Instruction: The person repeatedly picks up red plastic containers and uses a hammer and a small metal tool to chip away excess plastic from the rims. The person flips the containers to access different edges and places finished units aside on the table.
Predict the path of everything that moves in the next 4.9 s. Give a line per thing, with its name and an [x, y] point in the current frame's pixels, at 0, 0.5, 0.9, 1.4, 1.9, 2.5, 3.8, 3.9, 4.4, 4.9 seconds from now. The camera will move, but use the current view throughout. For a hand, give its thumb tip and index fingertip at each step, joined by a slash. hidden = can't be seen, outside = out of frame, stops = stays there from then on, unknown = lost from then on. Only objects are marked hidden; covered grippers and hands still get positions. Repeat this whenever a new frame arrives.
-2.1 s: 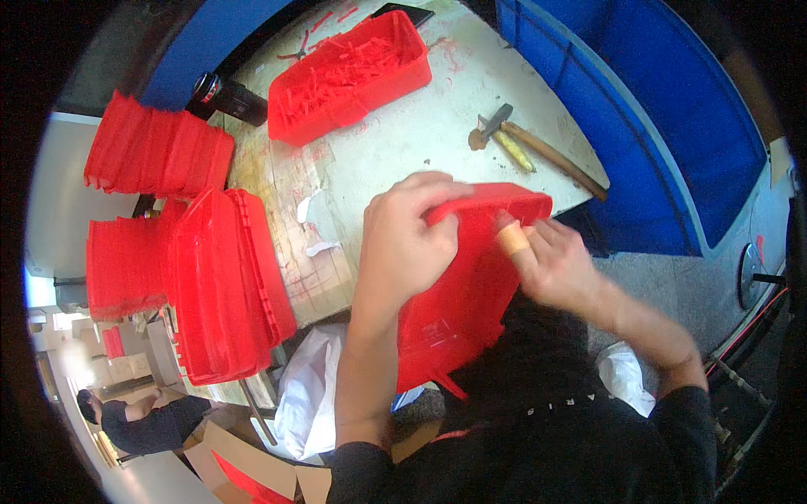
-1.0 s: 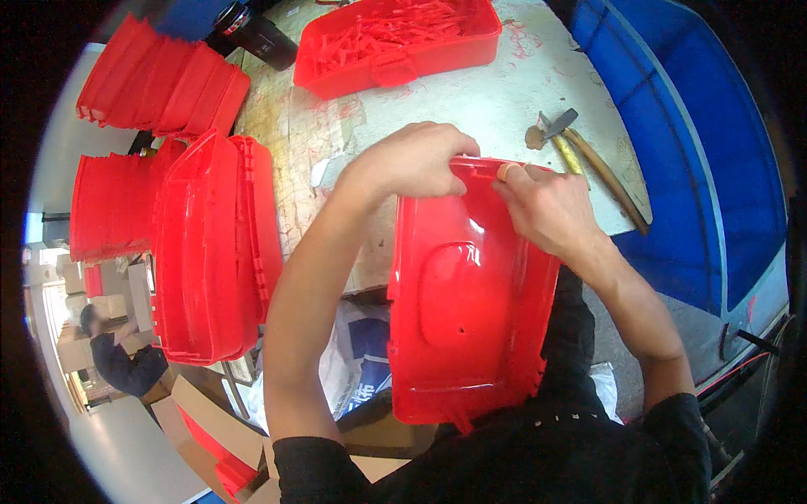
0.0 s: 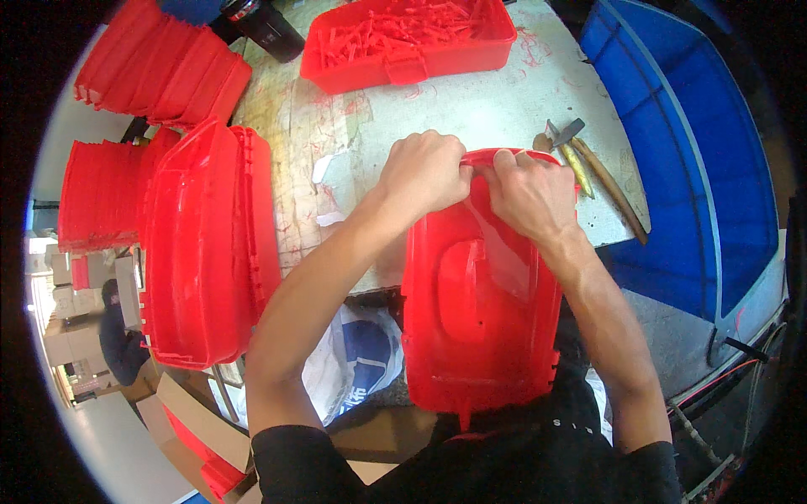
red plastic toolbox lid: [482, 283] [477, 308] [516, 322] [523, 335] [494, 318] [477, 297] [480, 303] [479, 302] [470, 292] [467, 288]
left hand: [463, 171]/[448, 167] [359, 321]/[401, 266] [454, 416]/[466, 411] [460, 414]/[465, 426] [370, 350]/[416, 302] [438, 194]/[454, 169] [463, 196]/[440, 189] [459, 191]/[438, 184] [448, 193]/[437, 172] [418, 149]/[442, 171]
right hand: [492, 172]/[507, 175] [568, 283]/[573, 259] [557, 327]/[561, 320] [532, 370]/[539, 356] [554, 326]/[564, 313] [518, 208]/[512, 194] [505, 189]/[512, 176] [499, 188]/[506, 177] [537, 190]/[549, 167] [501, 221]/[490, 201]

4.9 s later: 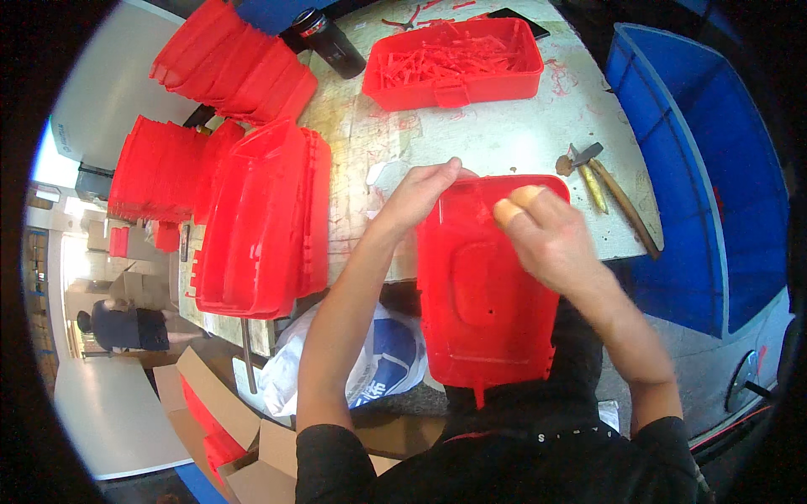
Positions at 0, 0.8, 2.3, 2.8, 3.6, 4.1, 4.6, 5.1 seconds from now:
red plastic toolbox lid: [488, 282] [478, 275] [455, 244] [459, 230] [489, 226] [498, 226] [498, 224] [480, 226]
yellow-handled trimming knife: [590, 181] [590, 181] [614, 183] [540, 234] [605, 222] [586, 190] [583, 227] [587, 202]
left hand: [455, 161]/[475, 181] [430, 194]/[433, 182] [508, 287]/[568, 270] [499, 183]/[479, 172] [532, 184]/[529, 149] [531, 177]/[524, 161] [534, 173]/[528, 158] [539, 170]/[529, 158]
right hand: [517, 220]/[508, 202] [544, 216]/[527, 180] [616, 196]/[620, 179] [545, 261]/[546, 238] [588, 235]/[576, 239] [567, 213]/[560, 224] [573, 250]/[566, 257] [595, 217]/[592, 221]

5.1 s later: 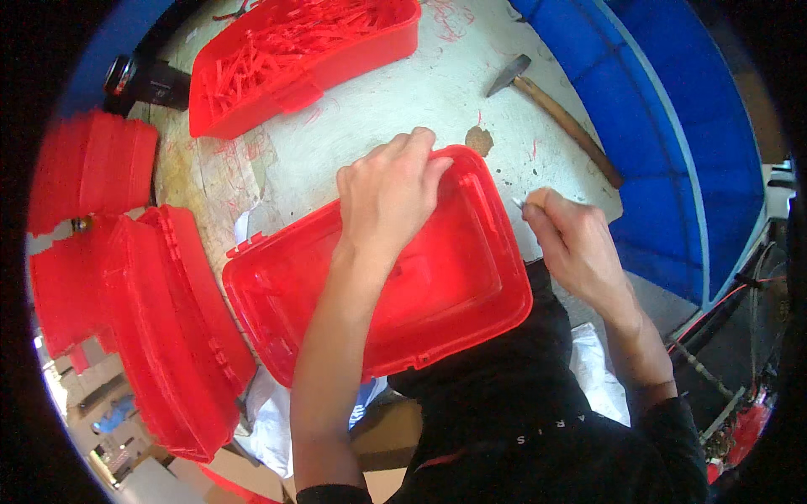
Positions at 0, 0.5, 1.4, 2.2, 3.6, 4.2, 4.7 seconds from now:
red plastic toolbox lid: [385, 267] [376, 277] [385, 272] [353, 266] [372, 237] [361, 236] [360, 226]
yellow-handled trimming knife: [526, 208] [534, 200] [521, 205] [563, 249] [503, 234] [512, 191] [536, 190]
left hand: [444, 162]/[425, 149] [450, 148]/[435, 138] [442, 146]/[420, 136] [271, 162]/[250, 155] [423, 157]/[393, 146] [430, 147]/[405, 137] [437, 135]/[418, 129]
right hand: [536, 213]/[533, 217] [536, 207]/[541, 212] [509, 211]/[527, 204] [546, 254]/[551, 247] [499, 235]/[492, 260] [519, 195]/[519, 195] [538, 191]/[549, 201]

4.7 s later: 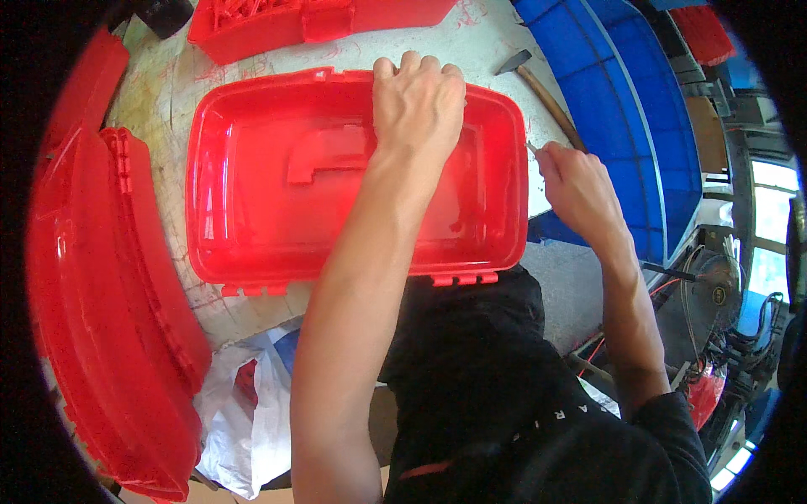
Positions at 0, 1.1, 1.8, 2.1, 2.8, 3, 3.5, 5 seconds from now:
yellow-handled trimming knife: [538, 154] [532, 209] [536, 221] [537, 222] [562, 198] [562, 183] [527, 220] [522, 127]
left hand: [456, 94]/[439, 85] [461, 97]/[446, 83] [222, 230]/[194, 237] [166, 152]/[165, 150] [167, 188]/[146, 168] [213, 133]/[187, 100] [196, 193]/[191, 164] [281, 371]/[281, 370]
right hand: [543, 153]/[547, 165] [517, 218]/[522, 209] [515, 226]/[524, 224] [515, 226]/[524, 221] [544, 205]/[541, 189] [543, 183]/[538, 175] [510, 223]/[510, 227] [531, 140]/[532, 110]

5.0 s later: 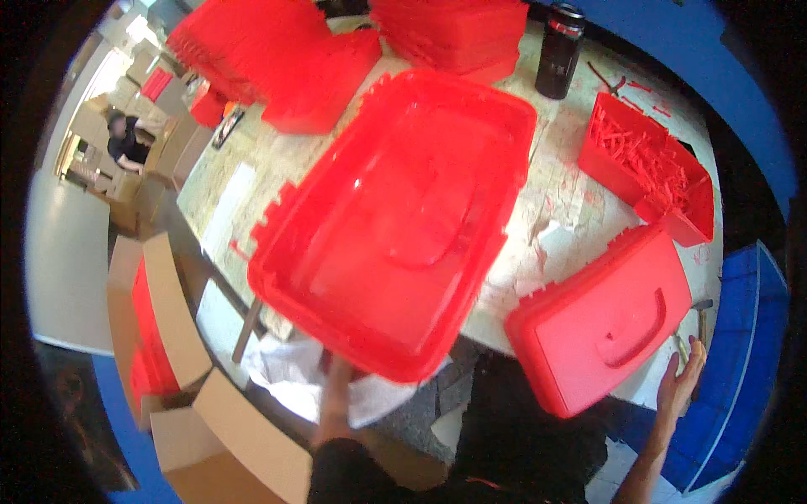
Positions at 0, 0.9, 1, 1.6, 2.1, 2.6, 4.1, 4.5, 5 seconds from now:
red plastic toolbox lid: [603, 320] [603, 320] [603, 320] [600, 341] [601, 373] [609, 378] [595, 354] [615, 360] [592, 337]
red plastic handle: hidden [534, 446] [621, 434] [680, 358] [650, 381] [653, 380] [635, 361] [672, 375] hidden
left hand: [372, 361]/[370, 360] [529, 453]/[546, 425] [610, 434]/[626, 412] [571, 338]/[562, 297] [644, 286]/[629, 275] [653, 285]/[630, 279] [567, 313]/[567, 308] [602, 436]/[607, 399] [612, 418]/[595, 412]
right hand: [679, 360]/[692, 341] [543, 465]/[562, 438] [605, 432]/[628, 395] [672, 367]/[661, 357] [652, 380]/[628, 393] [653, 375]/[639, 385] [643, 330]/[666, 307] [659, 346]/[670, 314] [678, 372]/[648, 346]

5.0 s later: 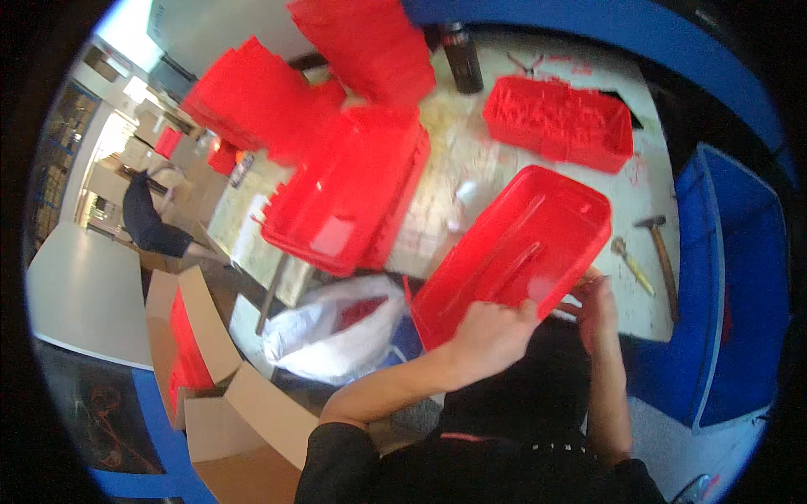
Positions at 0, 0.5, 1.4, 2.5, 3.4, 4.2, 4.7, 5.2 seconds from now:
red plastic toolbox lid: [514, 262] [556, 312] [582, 255] [318, 141] [332, 173] stops
red plastic toolbox lid: hidden hidden hidden hidden hidden hidden [754, 277] [527, 257]
left hand: [538, 323]/[517, 316] [497, 329]/[498, 318] [558, 228]/[528, 200] [220, 174]/[215, 157] [209, 233]/[205, 222] [558, 303]/[563, 300] [536, 288]/[545, 280] [320, 227]/[303, 226]
right hand: [609, 276]/[577, 263] [632, 319]/[620, 305] [632, 249]/[594, 235] [440, 111]/[437, 129] unknown

